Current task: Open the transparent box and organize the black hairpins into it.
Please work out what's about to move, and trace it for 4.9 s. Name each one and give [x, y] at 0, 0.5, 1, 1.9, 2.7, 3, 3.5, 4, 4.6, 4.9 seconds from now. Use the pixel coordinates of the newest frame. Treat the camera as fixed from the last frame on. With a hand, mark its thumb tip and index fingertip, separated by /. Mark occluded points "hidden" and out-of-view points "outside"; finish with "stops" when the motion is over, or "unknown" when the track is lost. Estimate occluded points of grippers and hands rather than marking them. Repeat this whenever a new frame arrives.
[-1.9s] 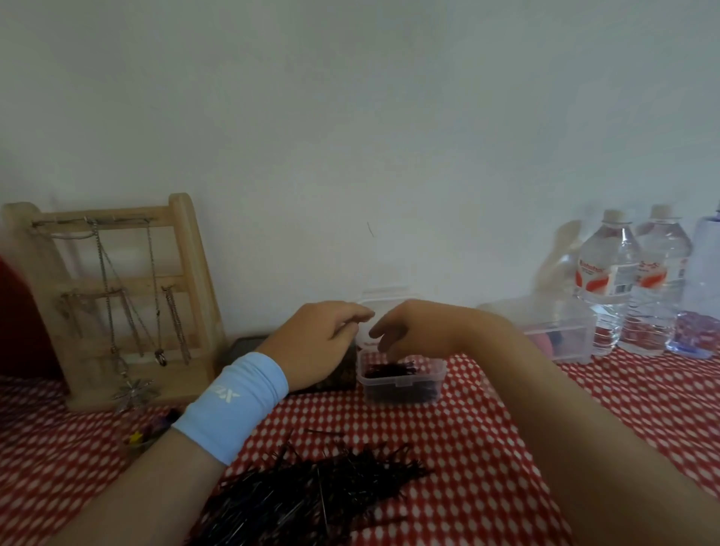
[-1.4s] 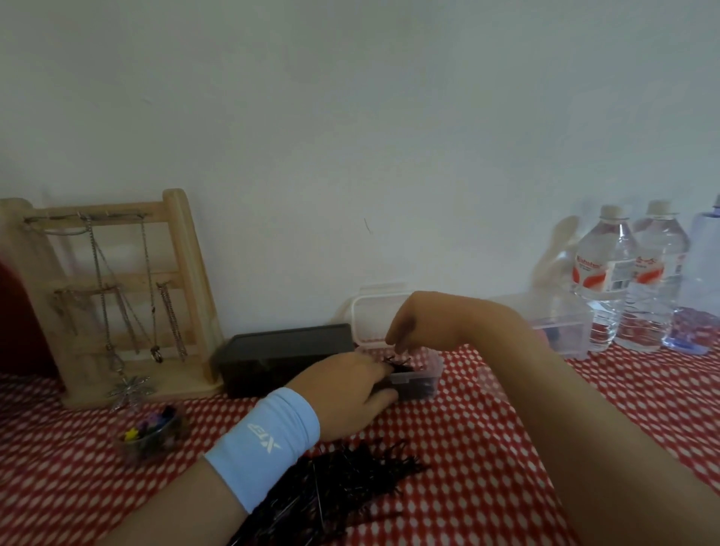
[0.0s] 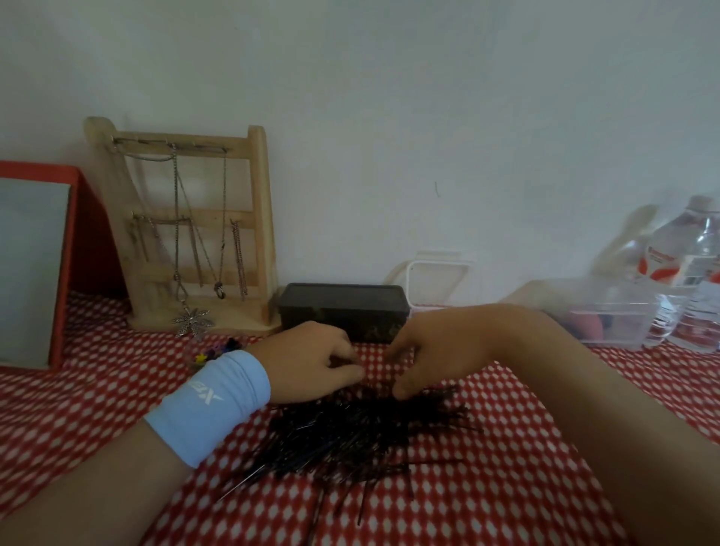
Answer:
bundle of black hairpins: hidden [390, 399] [381, 361] [402, 357] [369, 327] [376, 301] [373, 317] [375, 324] [379, 328] [382, 312]
left hand: [374, 377]/[367, 369] [373, 401]/[357, 385] [331, 356]/[352, 355] [315, 383]/[322, 383] [355, 303]/[366, 294] [354, 292]/[362, 252] [355, 300]/[376, 286] [358, 306]/[384, 290] [347, 316]/[384, 298] [339, 295]/[354, 293]
right hand: [391, 397]/[382, 366] [396, 414]/[386, 383] [381, 376]/[374, 369] [392, 357]/[382, 368] [359, 326]/[344, 337] [367, 306]/[348, 309] [363, 333]/[345, 336] [364, 335]/[352, 328] [374, 344]/[366, 338] [381, 328]/[368, 318]

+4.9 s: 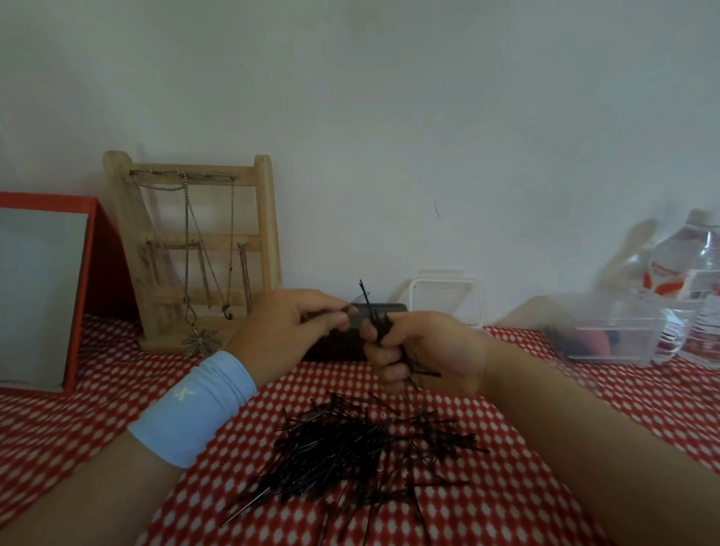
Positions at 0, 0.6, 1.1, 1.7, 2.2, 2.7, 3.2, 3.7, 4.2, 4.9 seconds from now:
bundle of black hairpins: [384, 332] [393, 322] [386, 330] [396, 296] [401, 298] [407, 292] [402, 293] [402, 306] [454, 291] [457, 348]
left hand: [342, 316]/[357, 314] [343, 298]/[352, 292] [356, 307]/[371, 287] [399, 342]/[400, 356] [381, 342]/[385, 353] [375, 317]/[405, 337] [360, 302]/[402, 329] [345, 269]/[364, 270] [420, 257]/[435, 250] [458, 347]/[451, 351]
right hand: [384, 348]/[370, 339] [374, 309]/[366, 322] [378, 318]/[370, 323] [383, 316]/[388, 288] [387, 306]/[395, 285] [394, 297]/[395, 284] [387, 299]/[383, 290] [390, 319]/[382, 312] [456, 305]/[441, 307] [475, 343]/[448, 347]

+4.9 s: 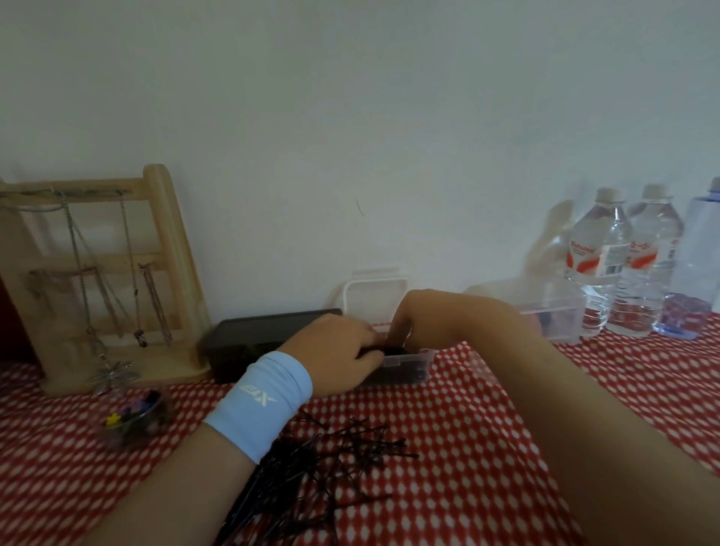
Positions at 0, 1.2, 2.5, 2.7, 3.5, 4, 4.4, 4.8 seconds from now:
pile of black hairpins: [283, 478] [263, 482] [263, 477] [273, 467] [245, 485] [286, 472] [288, 477] [283, 469]
left hand: [386, 348]/[384, 353] [307, 435]/[302, 422] [297, 497]/[312, 381] [267, 539]/[276, 423] outside/[219, 495] [249, 524]/[257, 405] [273, 509]/[290, 392] [273, 492]/[285, 415]
right hand: [408, 341]/[383, 348] [336, 443]/[318, 431] [346, 446]/[345, 418] [324, 486]/[286, 415] [255, 527]/[240, 459] [342, 496]/[287, 428] [337, 474]/[300, 407] [308, 486]/[300, 456]

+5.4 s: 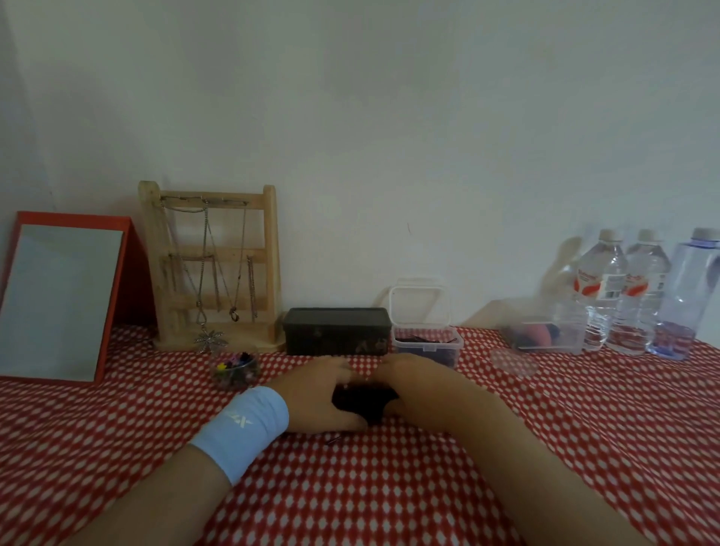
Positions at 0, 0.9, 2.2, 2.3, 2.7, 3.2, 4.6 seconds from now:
pile of black hairpins: [363, 401] [361, 423] stops
bundle of black hairpins: hidden [372, 372] [380, 373] [377, 373] [377, 378] [383, 372] [411, 334]
left hand: [372, 420]/[375, 398] [352, 377]/[358, 360] [367, 350]/[375, 326] [369, 350]/[371, 320] [366, 355]/[368, 342] [367, 332]/[385, 319] [408, 379]/[411, 381]
right hand: [381, 398]/[362, 375] [386, 374]/[375, 372] [367, 364]/[371, 379] [359, 371]/[368, 378] [382, 361]/[355, 376] [364, 369]/[365, 381] [404, 308]/[403, 308]

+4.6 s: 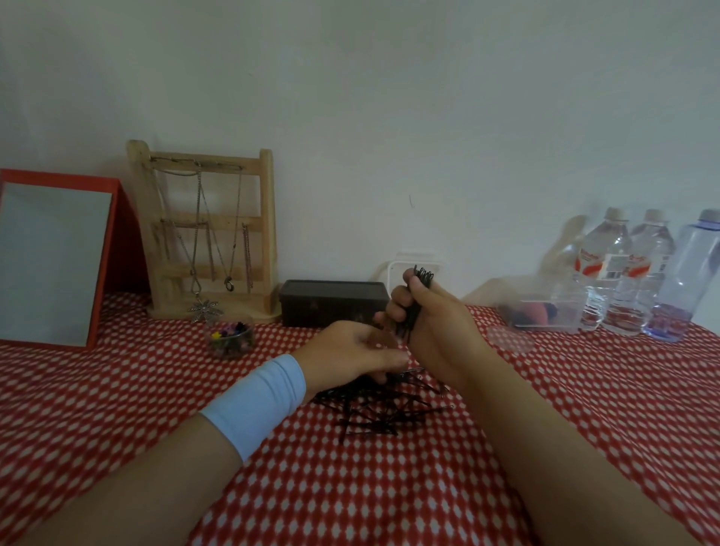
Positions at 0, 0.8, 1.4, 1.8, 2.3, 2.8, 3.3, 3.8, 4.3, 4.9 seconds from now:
pile of black hairpins: [358, 400] [358, 400] [358, 400] [358, 400] [358, 400] [358, 400] [358, 400] [358, 400] [382, 402] [374, 385]
bundle of black hairpins: [412, 304] [403, 309] [442, 275] [429, 281] [434, 302] [432, 304] [432, 304] [432, 304] hidden hidden
left hand: [405, 352]/[408, 353] [371, 308]/[401, 326] [415, 242]/[426, 241] [400, 265]/[412, 261] [416, 300]/[421, 306] [432, 321]/[425, 317] [399, 263]/[407, 259] [408, 301]/[407, 297] [417, 430]/[413, 357] [382, 415]/[389, 365]
right hand: [404, 281]/[402, 280] [391, 300]/[375, 295] [421, 279]/[408, 283] [422, 294]/[415, 298] [432, 306]/[420, 299] [448, 305]/[450, 303] [425, 282]/[422, 285] [418, 286]/[407, 292] [423, 361]/[430, 356] [415, 407]/[392, 368]

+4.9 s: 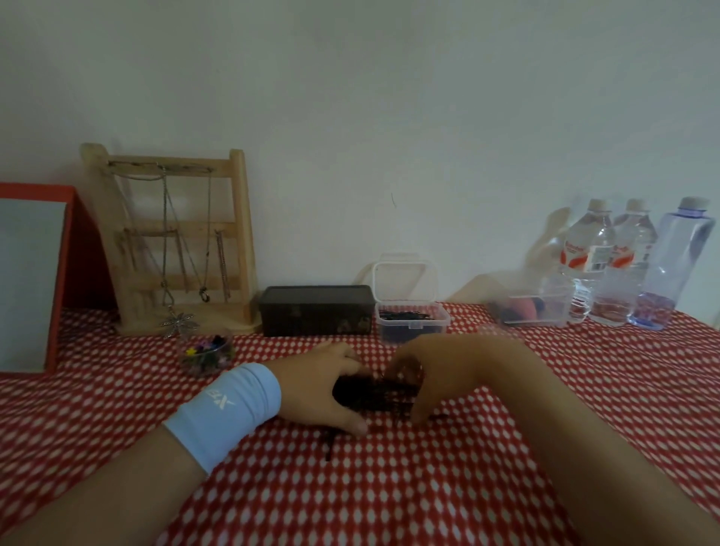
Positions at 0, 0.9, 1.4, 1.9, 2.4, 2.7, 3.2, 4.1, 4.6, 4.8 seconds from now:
pile of black hairpins: [362, 395] [352, 395] [355, 394] [350, 392] [332, 400] [309, 404] stops
bundle of black hairpins: hidden hidden hidden hidden [357, 389] [349, 387] [374, 345] [373, 342] [370, 350] [371, 351]
left hand: [372, 428]/[378, 372] [363, 416]/[359, 352] [357, 408]/[366, 337] [353, 413]/[353, 375] [345, 403]/[345, 365] [348, 400]/[342, 376] [326, 368]/[330, 369] [348, 303]/[358, 288] [347, 314]/[376, 301] [358, 313]/[382, 315]
right hand: [407, 417]/[381, 375] [412, 387]/[390, 372] [379, 403]/[365, 379] [350, 414]/[339, 371] [351, 400]/[336, 376] [352, 390]/[334, 364] [379, 354]/[364, 350] [358, 341]/[354, 349] [355, 350]/[350, 360] [353, 352]/[350, 362]

